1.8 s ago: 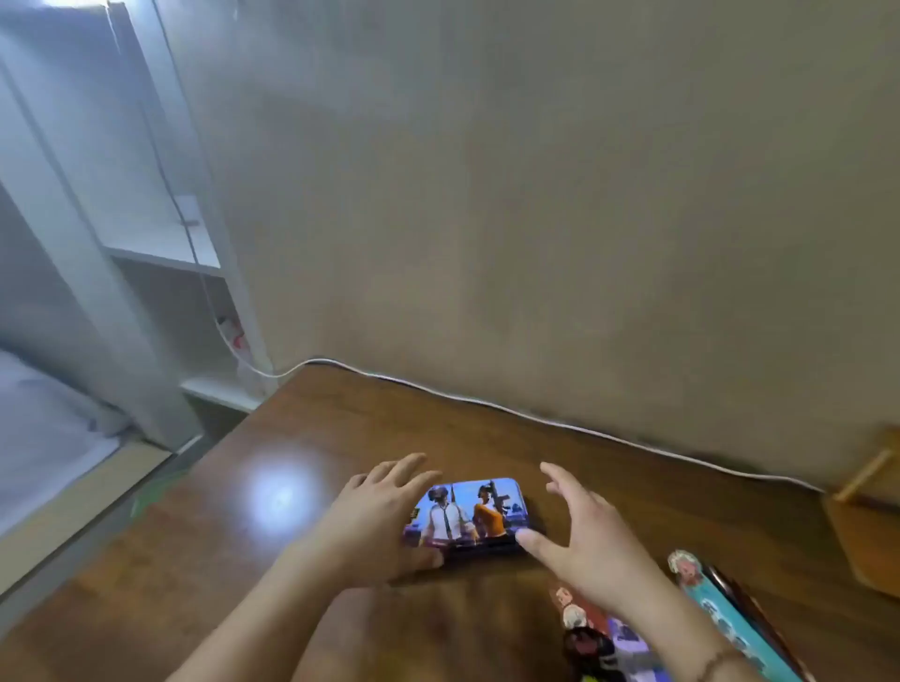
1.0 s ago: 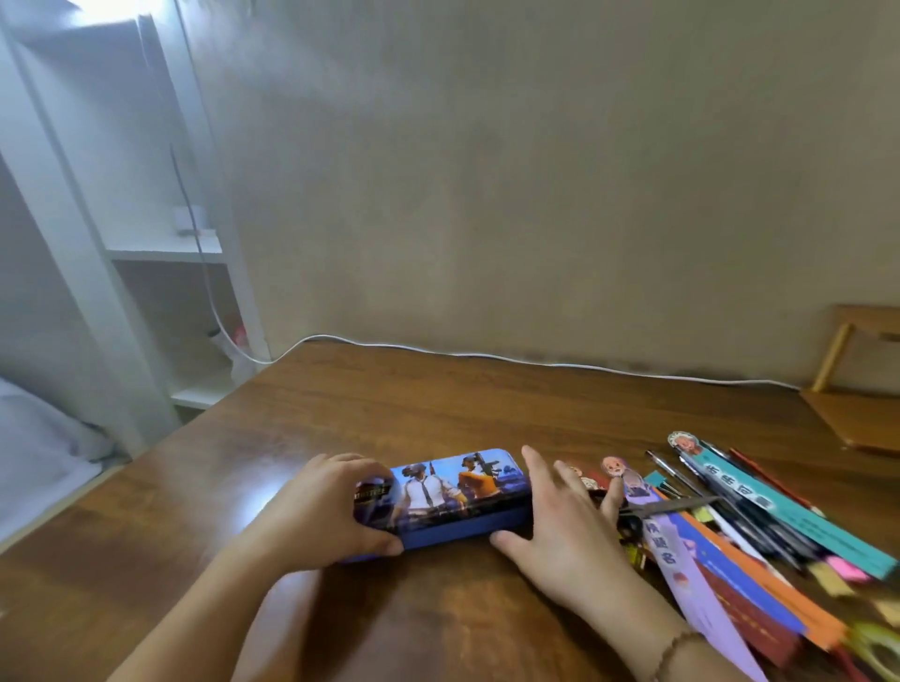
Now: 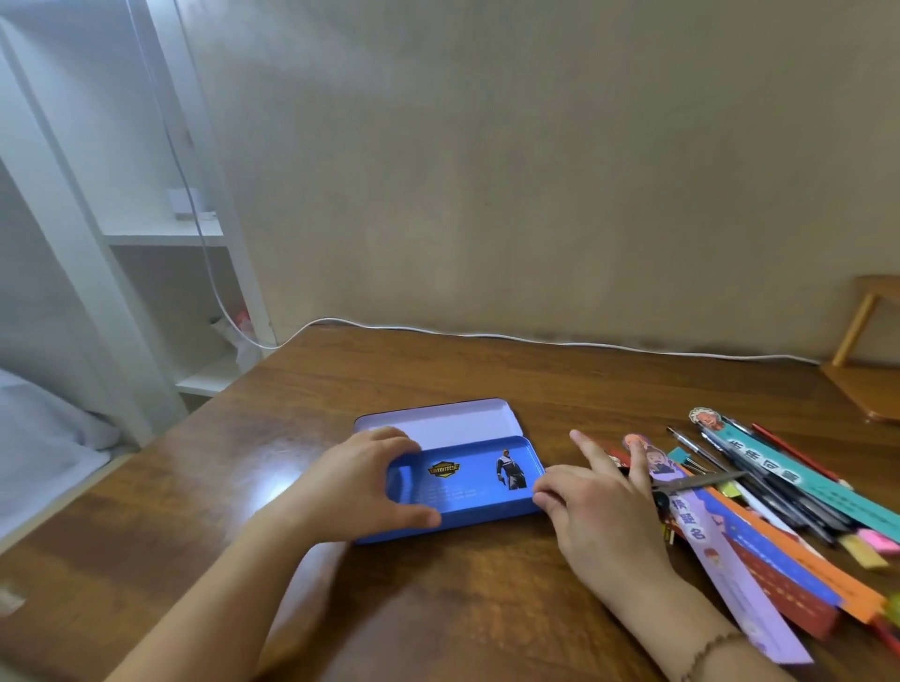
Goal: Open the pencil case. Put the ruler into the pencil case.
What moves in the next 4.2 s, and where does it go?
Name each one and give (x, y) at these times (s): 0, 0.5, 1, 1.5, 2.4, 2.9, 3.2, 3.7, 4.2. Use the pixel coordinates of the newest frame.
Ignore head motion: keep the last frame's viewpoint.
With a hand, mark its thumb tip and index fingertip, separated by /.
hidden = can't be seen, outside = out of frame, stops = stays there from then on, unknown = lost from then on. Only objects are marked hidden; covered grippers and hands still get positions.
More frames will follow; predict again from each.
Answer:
blue inner tray: (453, 482) (450, 483) (443, 479) (448, 454) (463, 558) (439, 555) stops
lilac bookmark ruler: (721, 560) (721, 560) (721, 560) (721, 560) (721, 560) (708, 541) (705, 541) (804, 531) (626, 476)
black-handled scissors: (678, 485) (678, 485) (678, 485) (678, 485) (678, 485) (678, 485) (684, 495) (658, 472) (711, 470)
left hand: (444, 520)/(425, 444) (429, 482)/(438, 432) (418, 431)/(426, 435) (392, 420)/(406, 422) (424, 514)/(434, 507) (621, 483)/(612, 469) (684, 540)/(667, 499) (626, 504)/(615, 482) (676, 475)/(717, 488)
right hand: (535, 480)/(529, 487) (534, 479)/(537, 428) (526, 474)/(543, 415) (534, 470)/(545, 419) (733, 398)/(743, 429) (723, 581)/(785, 572) (752, 590)/(776, 551) (862, 573)/outside (667, 550)/(698, 503)

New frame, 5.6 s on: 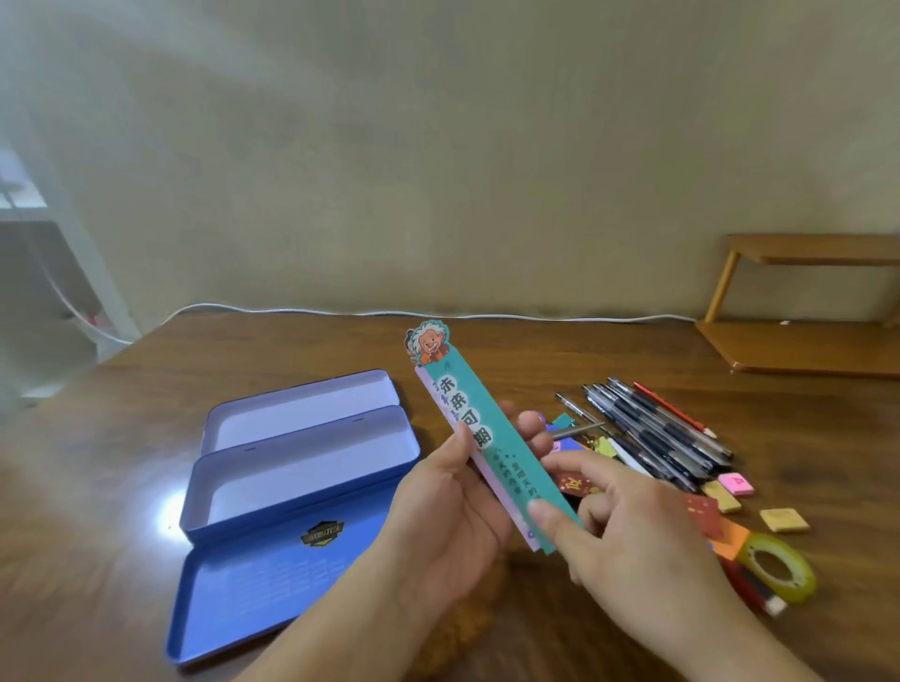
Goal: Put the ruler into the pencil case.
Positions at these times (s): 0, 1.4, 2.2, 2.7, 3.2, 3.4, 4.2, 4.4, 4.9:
teal bookmark ruler: (492, 443) (482, 465) hidden hidden hidden hidden hidden hidden hidden
dark red bookmark ruler: (619, 495) (690, 405) (507, 466) (486, 475) (492, 478) (496, 479) (474, 404) (483, 418) hidden
blue-purple bookmark ruler: (567, 444) (567, 444) (567, 444) (595, 479) (605, 469) (611, 464) (516, 480) (523, 485) (490, 465)
left hand: (470, 416)/(521, 409) (472, 434)/(519, 436) (496, 426)/(555, 447) (478, 422)/(529, 448) (483, 427)/(534, 453) (488, 427)/(538, 455) (482, 426)/(549, 453) (481, 428)/(562, 462) (471, 430)/(533, 453)
right hand: (525, 492)/(528, 453) (710, 424)/(690, 405) (537, 494)/(543, 456) (590, 502)/(629, 493) (619, 475)/(640, 455) (628, 474)/(662, 484) (525, 503)/(552, 537) (526, 498)/(565, 528) (510, 589)/(547, 551)

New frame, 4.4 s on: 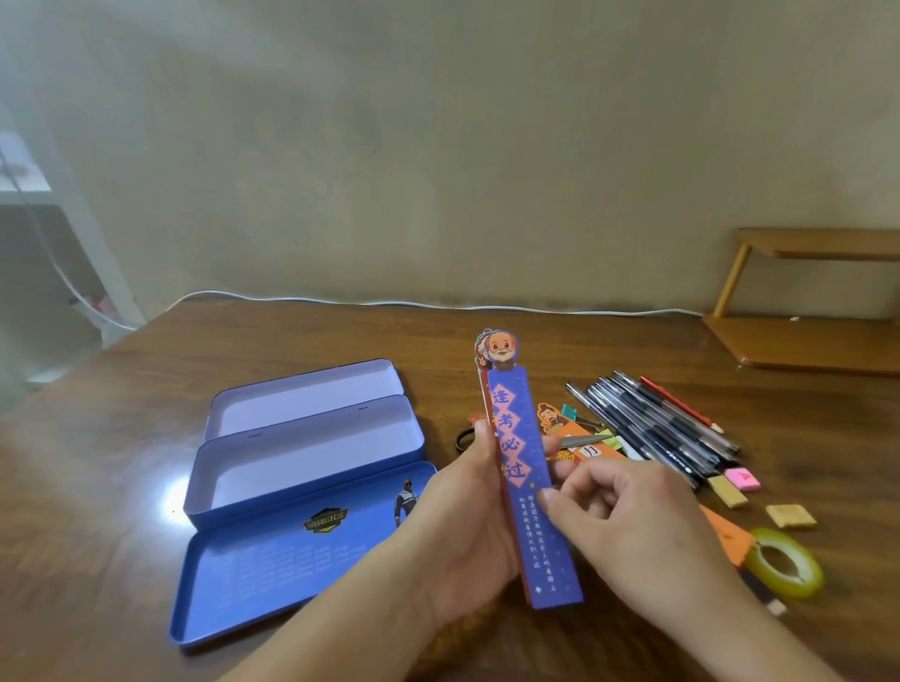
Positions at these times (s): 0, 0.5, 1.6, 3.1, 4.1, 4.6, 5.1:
blue-purple bookmark ruler: (529, 475) (496, 454) (503, 428) hidden hidden hidden hidden
orange bookmark ruler: (654, 489) (654, 489) (715, 420) (492, 416) hidden hidden hidden
bright red bookmark ruler: (576, 464) (576, 464) (576, 464) (590, 460) (546, 431) (662, 431) (667, 459)
left hand: (487, 417)/(568, 453) (477, 420)/(539, 444) (490, 416)/(554, 446) (476, 413)/(548, 452) (521, 422)/(586, 474) (598, 480)/(598, 463) (625, 515)/(604, 452)
right hand: (532, 488)/(570, 519) (515, 578)/(552, 541) (710, 419)/(736, 431) (597, 475)/(619, 462) (540, 456)/(565, 466) (718, 366)/(688, 367) (750, 379)/(711, 338)

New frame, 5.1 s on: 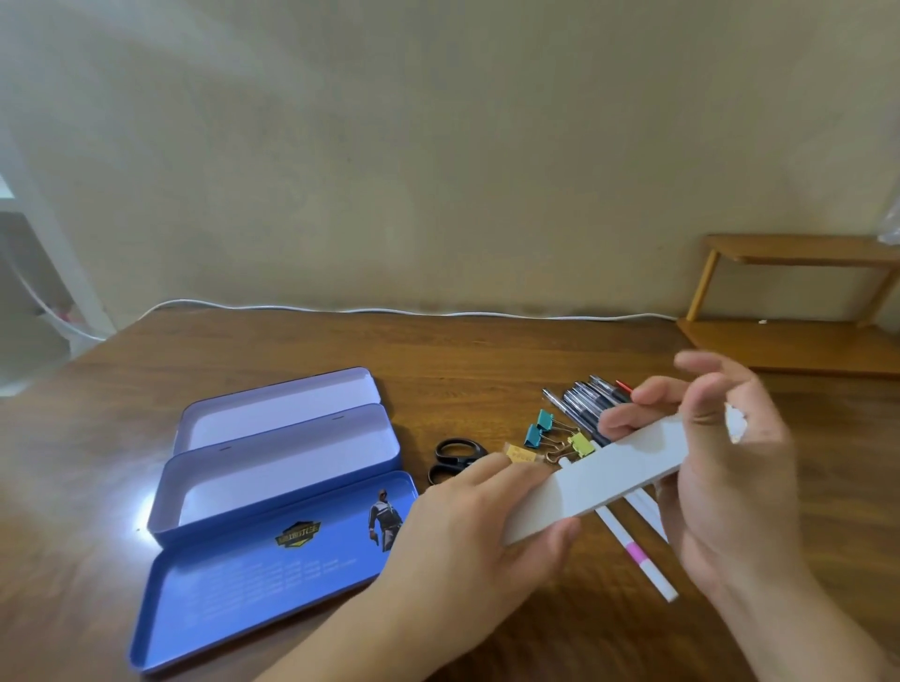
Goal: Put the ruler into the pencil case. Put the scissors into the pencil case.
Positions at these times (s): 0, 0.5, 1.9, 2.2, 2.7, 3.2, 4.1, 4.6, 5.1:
bright red bookmark ruler: (622, 467) (581, 425) (319, 439) (291, 460) (304, 453) (308, 457) (307, 466) (319, 466) (319, 466)
black-handled scissors: (471, 460) (471, 460) (471, 460) (471, 460) (471, 460) (471, 460) (498, 469) (517, 441) (422, 426)
left hand: (592, 521)/(574, 457) (546, 474)/(534, 459) (237, 478)/(251, 429) (223, 480)/(237, 428) (235, 475)/(244, 445) (241, 485)/(247, 450) (237, 489)/(252, 440) (237, 497)/(252, 441) (235, 452)/(247, 435)
right hand: (704, 385)/(673, 344) (565, 450)/(549, 423) (388, 454)/(374, 439) (331, 440)/(316, 429) (338, 455)/(349, 435) (469, 399)/(467, 392) (545, 515)/(543, 492) (562, 463)/(570, 459) (463, 445)/(475, 435)

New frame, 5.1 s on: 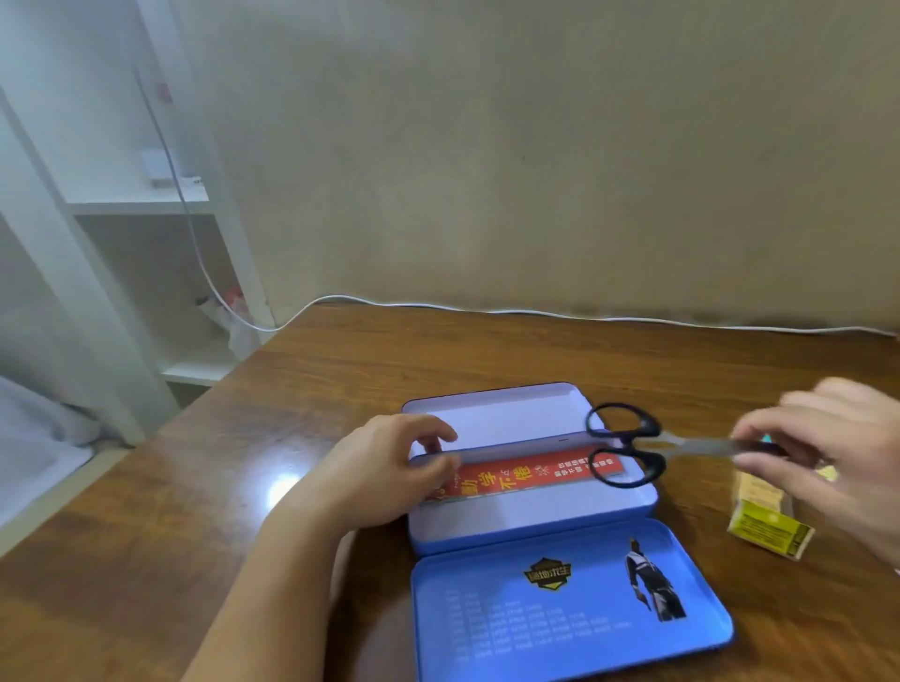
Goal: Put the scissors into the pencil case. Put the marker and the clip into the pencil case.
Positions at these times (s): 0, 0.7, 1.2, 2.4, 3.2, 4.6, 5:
black-handled scissors: (672, 446) (481, 505) (567, 547) stops
red-capped marker: outside outside outside outside (637, 443) (586, 496) (587, 501)
left hand: (457, 454)/(458, 437) (451, 434)/(450, 434) (540, 579)/(539, 423) (601, 423)/(601, 376) (575, 430)/(583, 403) (535, 489)/(545, 483) (540, 480)/(548, 482)
right hand: (744, 475)/(745, 463) (538, 509)/(526, 490) (891, 443)/(896, 450) outside (608, 447)/(578, 401) (576, 468)/(588, 457) outside

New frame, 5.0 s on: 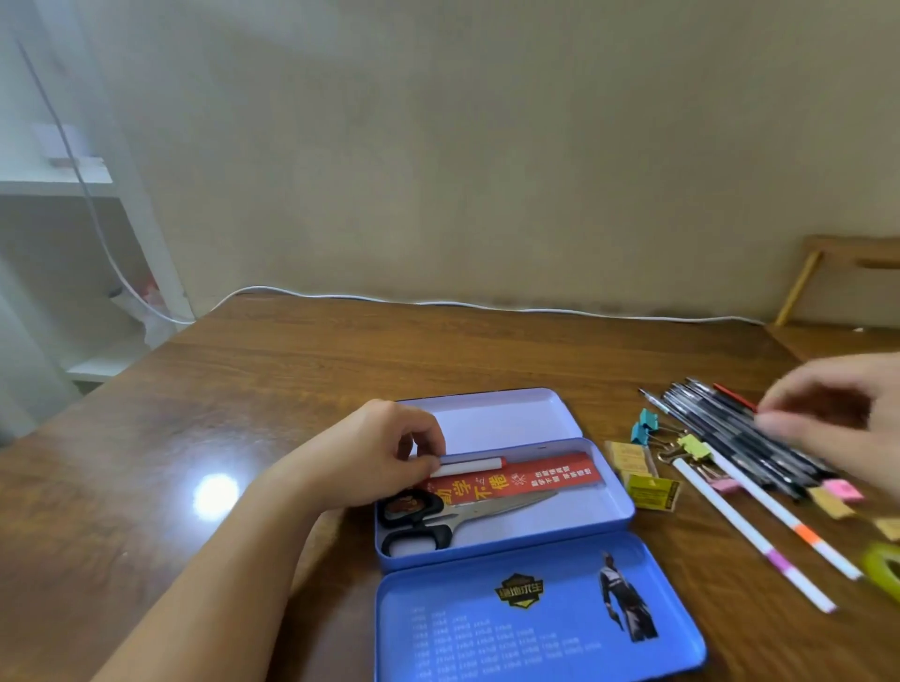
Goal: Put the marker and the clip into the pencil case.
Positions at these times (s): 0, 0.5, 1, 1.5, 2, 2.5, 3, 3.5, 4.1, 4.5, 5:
white marker with pink band: (752, 534) (756, 531) (533, 468) (492, 473) (513, 479) (503, 472) (495, 474) (495, 474) (495, 474) (495, 474) hidden
white marker with orange band: (780, 512) (780, 512) (780, 512) (780, 512) (776, 513) (702, 423) (510, 479) (516, 478) (547, 480) stops
left hand: (435, 457)/(442, 459) (443, 447)/(446, 462) (452, 427)/(462, 449) (459, 478)/(468, 454) (473, 478)/(478, 447) (468, 460)/(474, 451) (464, 461)/(473, 446) (478, 480)/(486, 443) (507, 582)/(547, 457) (537, 558)/(556, 461) (545, 546)/(549, 474)
right hand: (742, 419)/(752, 403) (719, 515)/(752, 529) (558, 459)/(568, 466) (495, 455)/(508, 448) (743, 513)/(793, 528) (706, 430)/(705, 437) (532, 491)/(535, 482) (707, 416)/(698, 415) (706, 452)/(687, 429) (667, 437)/(684, 427) (691, 419)/(697, 407)

